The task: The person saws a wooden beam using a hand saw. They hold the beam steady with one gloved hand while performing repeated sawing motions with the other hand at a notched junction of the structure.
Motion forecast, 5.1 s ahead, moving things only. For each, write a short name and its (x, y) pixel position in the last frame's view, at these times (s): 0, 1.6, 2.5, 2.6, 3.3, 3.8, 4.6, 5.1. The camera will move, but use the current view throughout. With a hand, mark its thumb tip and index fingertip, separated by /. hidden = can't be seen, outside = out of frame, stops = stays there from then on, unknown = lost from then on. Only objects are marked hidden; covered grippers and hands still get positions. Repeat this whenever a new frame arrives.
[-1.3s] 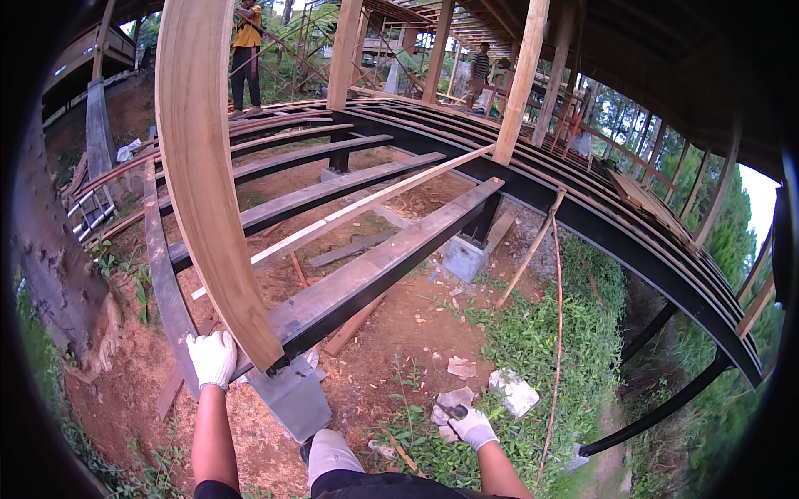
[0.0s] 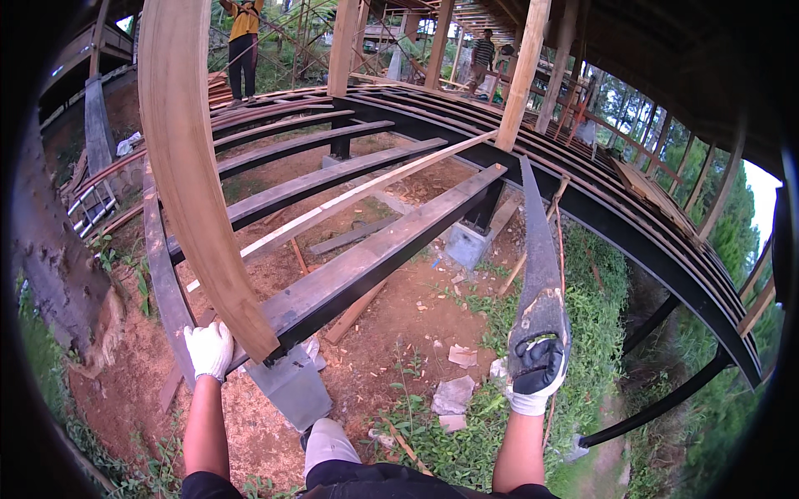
hand saw: (539, 281) (423, 388) (443, 440) (431, 436) (337, 333) (304, 407) (286, 390) (286, 390)
left hand: (221, 326)/(216, 335) (199, 331)/(197, 339) (234, 322)/(231, 330) (230, 324)/(227, 332) (213, 329)/(213, 337) (205, 329)/(206, 327) (226, 329)/(222, 334) (226, 330)/(221, 336)
right hand: (554, 345)/(553, 321) (421, 404)/(424, 397) (436, 438)/(440, 436) (433, 432)/(437, 428) (430, 455)/(427, 423) (377, 462)/(363, 427) (347, 457)/(342, 422) (338, 450)/(334, 419)

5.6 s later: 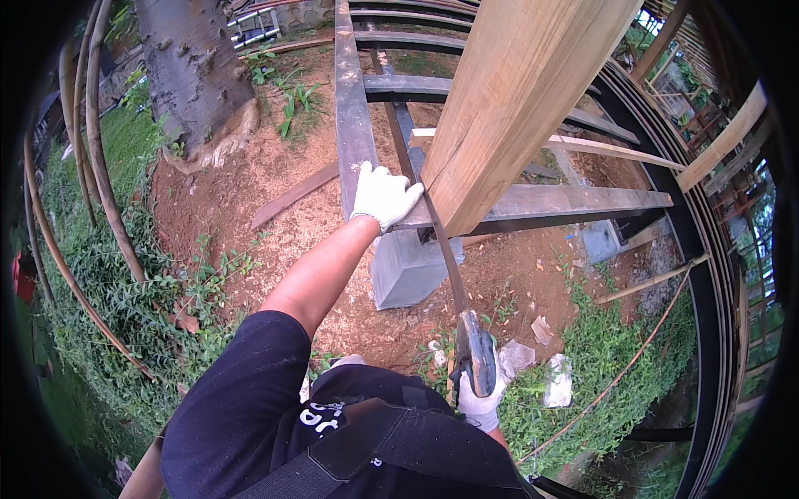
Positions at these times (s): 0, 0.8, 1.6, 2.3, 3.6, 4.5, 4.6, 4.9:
hand saw: (452, 268) (436, 234) (442, 208) (450, 285) (451, 278) (451, 279) (439, 250) (456, 278)
left hand: (417, 186)/(401, 189) (415, 184)/(401, 192) (425, 185)/(408, 194) (407, 177)/(389, 182) (408, 176)/(395, 185) (404, 174)/(391, 184) (408, 174)/(394, 183) (415, 180)/(399, 189)
right hand: (461, 349)/(478, 320) (450, 316)/(468, 284) (446, 284)/(467, 256) (453, 349)/(475, 314) (464, 353)/(481, 323) (460, 363)/(480, 335) (455, 339)/(475, 311) (458, 352)/(480, 319)

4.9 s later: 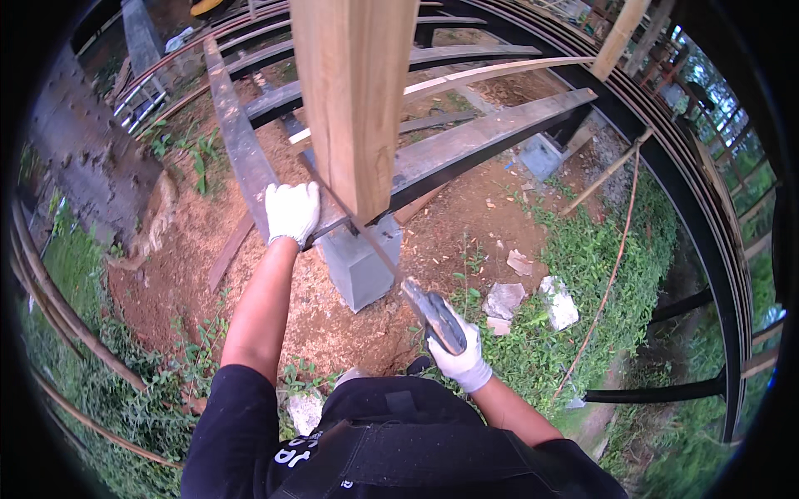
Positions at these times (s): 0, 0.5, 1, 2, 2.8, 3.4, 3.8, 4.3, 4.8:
hand saw: (387, 262) (397, 292) (398, 287) (389, 264) (389, 278) (390, 270) (395, 281) (391, 282) (387, 274)
right hand: (423, 330)/(428, 290) (420, 348)/(425, 307) (419, 347)/(421, 306) (411, 326)/(413, 286) (418, 338)/(416, 303) (421, 339)/(425, 300) (417, 343)/(421, 303) (421, 345)/(425, 304) (417, 334)/(422, 292)

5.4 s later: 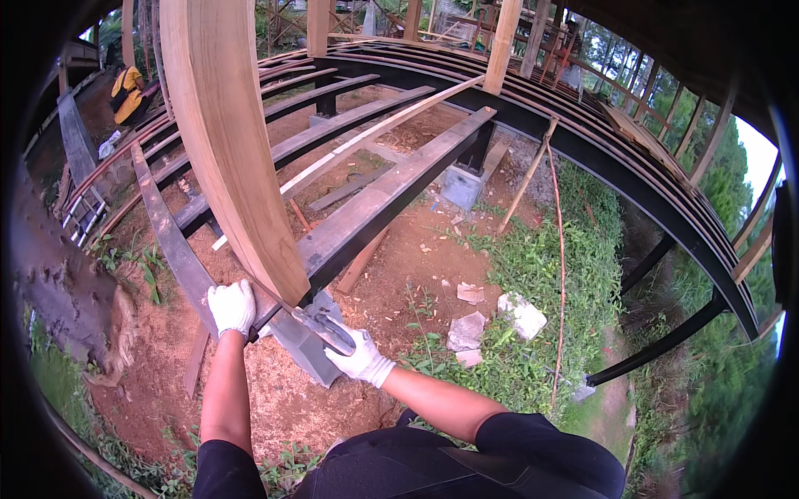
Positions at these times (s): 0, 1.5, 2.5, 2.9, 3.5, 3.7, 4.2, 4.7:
hand saw: (290, 308) (280, 309) (286, 308) (277, 299) (274, 297) (276, 303) (271, 297) (276, 295)
left hand: (242, 282)/(238, 295) (240, 283)/(238, 299) (244, 286)/(244, 302) (244, 285)/(243, 301) (241, 284)/(240, 299) (245, 288)/(242, 302) (268, 319)/(239, 293) (269, 318)/(240, 293)
right hand: (329, 358)/(327, 326) (320, 353)/(318, 320) (349, 357)/(343, 331) (329, 343)/(324, 315) (320, 343)/(317, 313) (321, 344)/(321, 325) (318, 342)/(317, 334) (321, 338)/(323, 331)

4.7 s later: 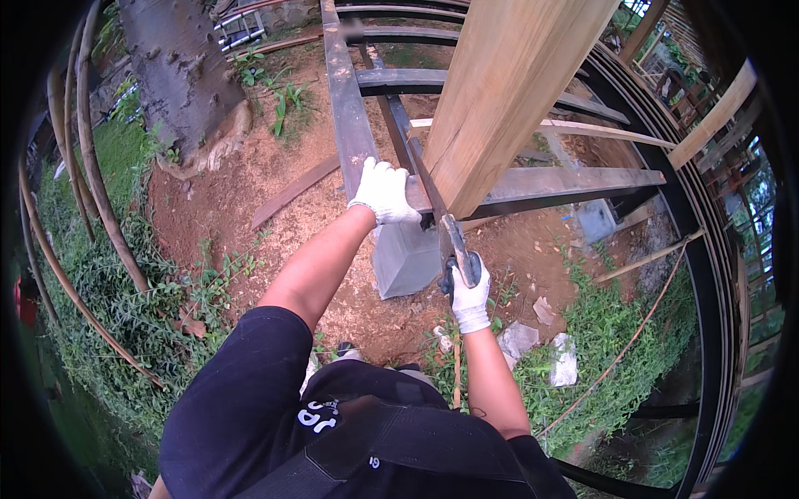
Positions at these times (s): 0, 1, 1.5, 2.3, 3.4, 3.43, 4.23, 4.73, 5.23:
hand saw: (437, 203) (443, 218) (442, 226) (440, 206) (440, 245) (446, 261) (441, 215) (442, 224) (441, 242)
right hand: (448, 267)/(454, 262) (449, 287)/(459, 279) (457, 298)/(464, 289) (451, 281)/(461, 268) (458, 324)/(463, 311) (467, 346)/(470, 332) (446, 290)/(454, 279) (451, 298)/(460, 287) (457, 320)/(461, 309)

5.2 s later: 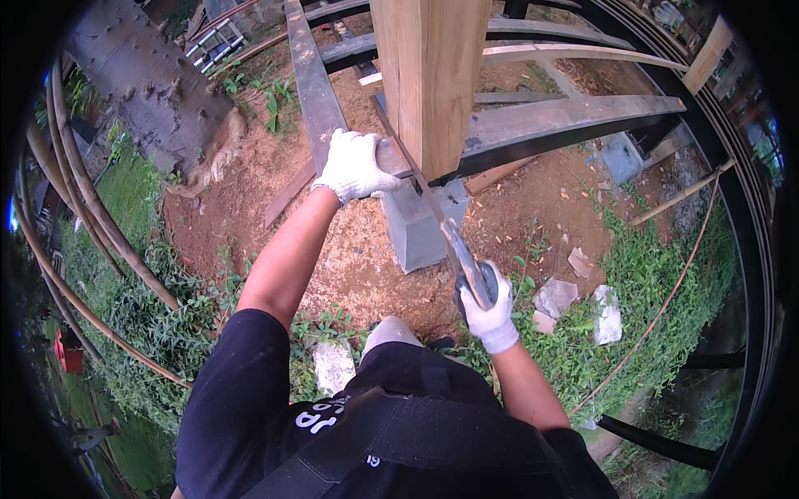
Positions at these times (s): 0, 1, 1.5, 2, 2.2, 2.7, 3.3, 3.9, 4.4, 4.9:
hand saw: (433, 203) (449, 256) (457, 258) (453, 252) (434, 173) (435, 173) (442, 212) (454, 207) (440, 191) (430, 172)
left hand: (395, 186)/(378, 146) (394, 186)/(375, 148) (398, 180)/(377, 139) (395, 188)/(375, 147) (404, 176)/(386, 137) (405, 183)/(387, 145) (401, 187)/(378, 152) (413, 182)/(388, 147) stops
right hand: (465, 293)/(468, 279) (470, 340)/(479, 321) (474, 342)/(483, 323) (476, 338)/(482, 324) (453, 253)/(462, 239) (455, 256)/(462, 241) (477, 312)/(483, 297) (483, 294)/(493, 275) (480, 283)/(486, 267) (465, 254)/(471, 248)

